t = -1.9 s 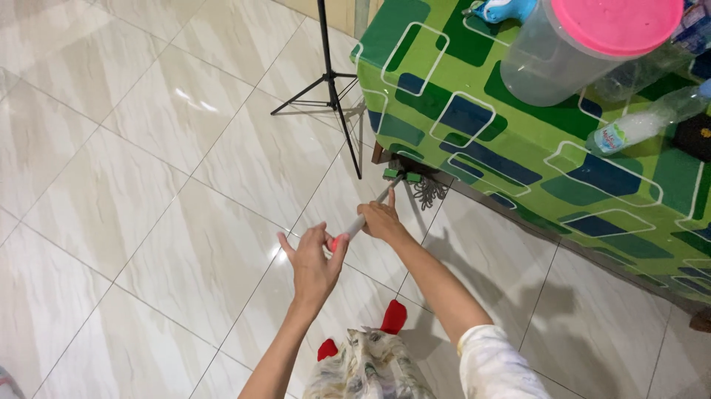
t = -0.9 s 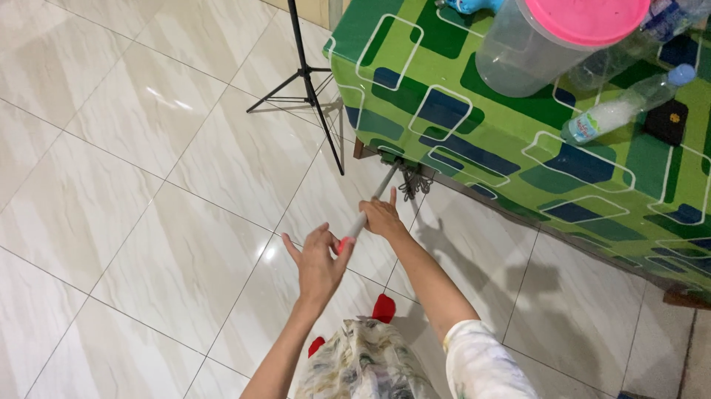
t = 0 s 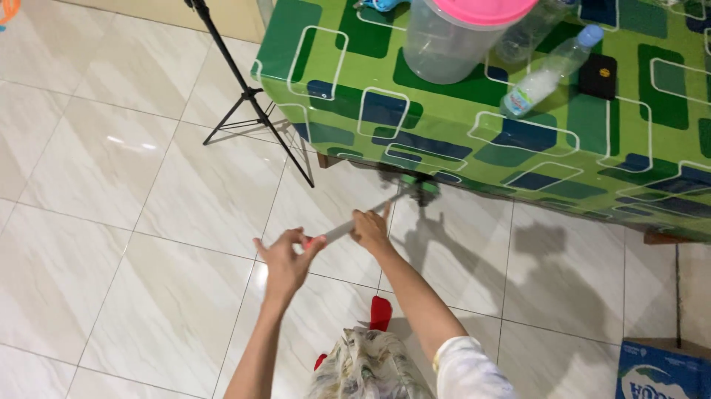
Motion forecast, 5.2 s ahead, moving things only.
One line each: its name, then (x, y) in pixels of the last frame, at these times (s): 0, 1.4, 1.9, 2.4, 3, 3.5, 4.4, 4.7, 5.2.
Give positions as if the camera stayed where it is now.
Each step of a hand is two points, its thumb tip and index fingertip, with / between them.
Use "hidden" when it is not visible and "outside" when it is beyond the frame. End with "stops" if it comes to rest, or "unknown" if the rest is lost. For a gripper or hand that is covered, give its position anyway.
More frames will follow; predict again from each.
string mop with gray handle, red tip and green clamp: (380, 207) (324, 216) (334, 216) (335, 214) (336, 216) (356, 220) (340, 219) (346, 212) (409, 228)
left hand: (324, 241)/(307, 247) (292, 273)/(268, 264) (303, 276)/(285, 289) (322, 288)/(304, 289) (322, 287)/(302, 295) (320, 273)/(299, 284) (329, 280)/(309, 283) (337, 260)/(316, 270) (356, 253)/(338, 253)
right hand: (355, 233)/(356, 225) (309, 242)/(307, 237) (326, 248)/(321, 240) (331, 243)/(326, 236) (331, 245)/(327, 242) (342, 243)/(340, 237) (330, 241)/(328, 236) (329, 236)/(327, 233) (373, 239)/(374, 234)

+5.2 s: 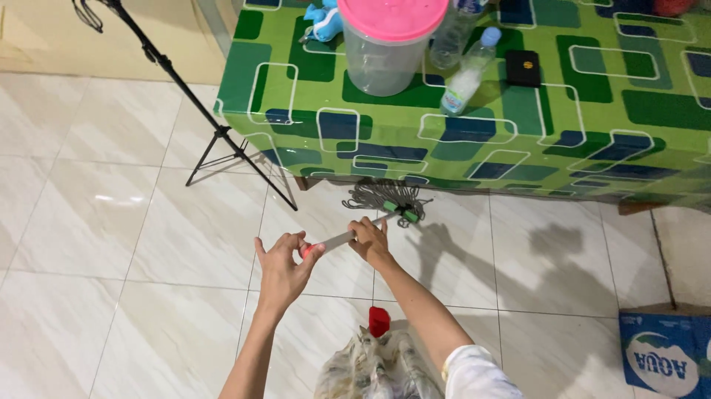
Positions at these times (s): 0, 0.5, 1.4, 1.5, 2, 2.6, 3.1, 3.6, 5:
string mop with gray handle, red tip and green clamp: (377, 222) (352, 258) (331, 275) (329, 277) (370, 274) (371, 284) (344, 288) (300, 309) (415, 232)
left hand: (323, 247)/(308, 251) (303, 279)/(294, 282) (183, 383)/outside (180, 391)/outside (212, 371)/(206, 383) (177, 391)/outside outside (236, 371)/(221, 389) (399, 269)/(391, 266)
right hand: (350, 241)/(350, 236) (357, 250)/(361, 243) (310, 266)/(301, 252) (308, 272)/(295, 257) (339, 266)/(331, 252) (334, 276)/(325, 264) (317, 282)/(310, 274) (313, 291)/(307, 283) (404, 251)/(402, 235)

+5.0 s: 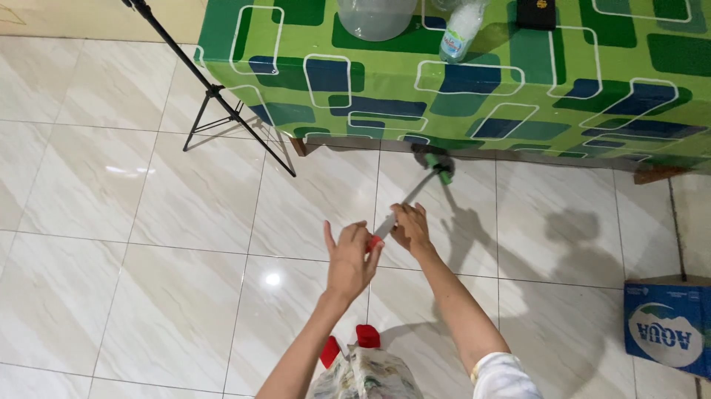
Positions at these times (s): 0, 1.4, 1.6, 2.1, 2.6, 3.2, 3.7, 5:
string mop with gray handle, red tip and green clamp: (404, 204) (373, 277) (311, 291) (175, 373) (274, 356) (364, 397) outside outside
left hand: (381, 244)/(372, 242) (318, 334)/(303, 315) (251, 367)/(232, 366) outside outside outside outside outside
right hand: (395, 225)/(393, 208) (356, 286)/(353, 276) (305, 295)/(298, 287) (200, 353)/(201, 344) (268, 346)/(270, 343) (365, 375)/(373, 368) (306, 370)/(314, 368) outside

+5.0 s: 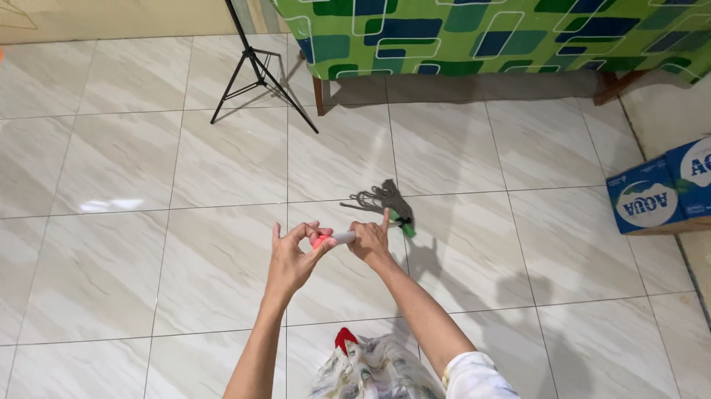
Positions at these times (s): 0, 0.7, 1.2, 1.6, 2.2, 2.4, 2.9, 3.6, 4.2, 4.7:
string mop with gray handle, red tip and green clamp: (355, 236) (467, 279) (405, 273) (370, 282) (380, 295) (399, 298) (429, 341) outside outside (447, 396)
left hand: (334, 241)/(315, 248) (418, 276)/(402, 276) (417, 284)/(395, 287) (392, 301)/(368, 309) (375, 321)/(354, 322) (389, 326)/(369, 325) (369, 363)/(350, 363) outside outside outside
right hand: (351, 235)/(351, 236) (424, 275)/(426, 271) (382, 265)/(383, 264) (342, 281)/(339, 276) (366, 283)/(365, 283) (390, 288)/(389, 286) (387, 331)/(389, 323) (264, 395)/(264, 394) (324, 388)/(324, 385) (417, 387)/(418, 377)

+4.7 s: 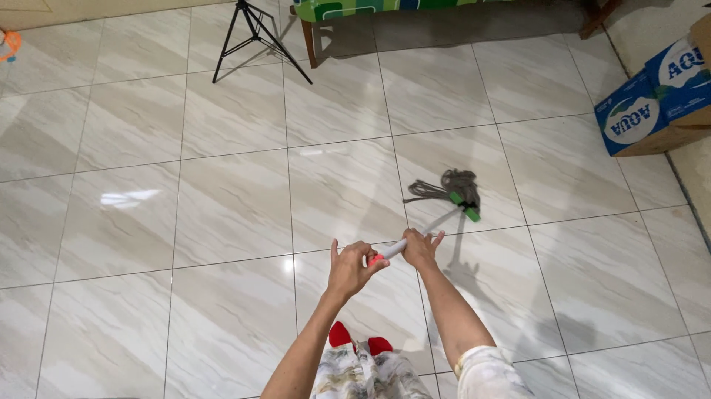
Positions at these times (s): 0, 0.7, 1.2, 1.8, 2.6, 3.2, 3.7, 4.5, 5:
string mop with gray handle, red tip and green clamp: (423, 231) (358, 214) (373, 213) (426, 229) (373, 229) (439, 252) (366, 259) (276, 336) (335, 296)
left hand: (390, 264)/(370, 265) (339, 256)/(323, 263) (341, 251)/(323, 258) (401, 268)/(381, 270) (349, 270)/(328, 283) (388, 280)/(369, 284) (326, 303)/(306, 311) (218, 336)/(210, 362) (302, 304)/(286, 309)
right hand: (403, 247)/(404, 239) (334, 234)/(337, 236) (346, 232)/(350, 232) (402, 248)/(395, 244) (347, 249)/(346, 248) (406, 267)/(406, 261) (338, 271)/(346, 270) (278, 326)/(284, 320) (332, 285)/(335, 283)

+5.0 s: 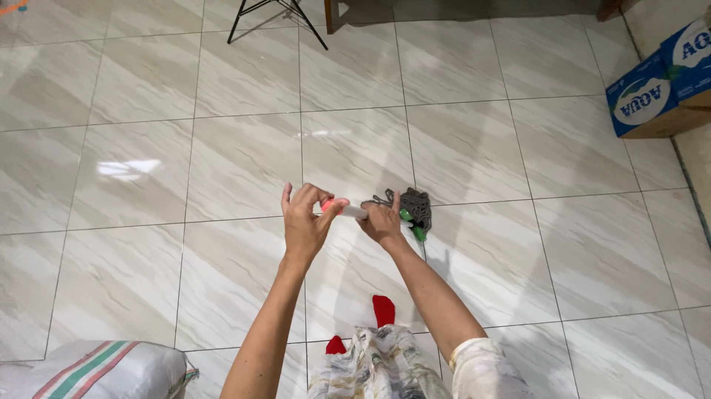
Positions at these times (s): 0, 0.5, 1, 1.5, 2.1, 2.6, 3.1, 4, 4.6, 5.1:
string mop with gray handle, red tip and green clamp: (367, 215) (415, 233) (331, 252) (286, 272) (372, 261) (453, 299) (378, 297) outside outside outside
left hand: (347, 202)/(331, 208) (369, 265)/(358, 258) (306, 256)/(293, 251) (267, 285)/(252, 285) (350, 283)/(336, 284) (395, 291)/(380, 290) (374, 306)/(355, 306) outside outside outside
right hand: (358, 216)/(361, 215) (390, 247)/(394, 236) (330, 250)/(331, 237) (283, 271)/(284, 263) (370, 262)/(371, 249) (410, 287)/(411, 277) (364, 289)/(364, 266) (272, 383)/(269, 360) (355, 388)/(366, 388) outside

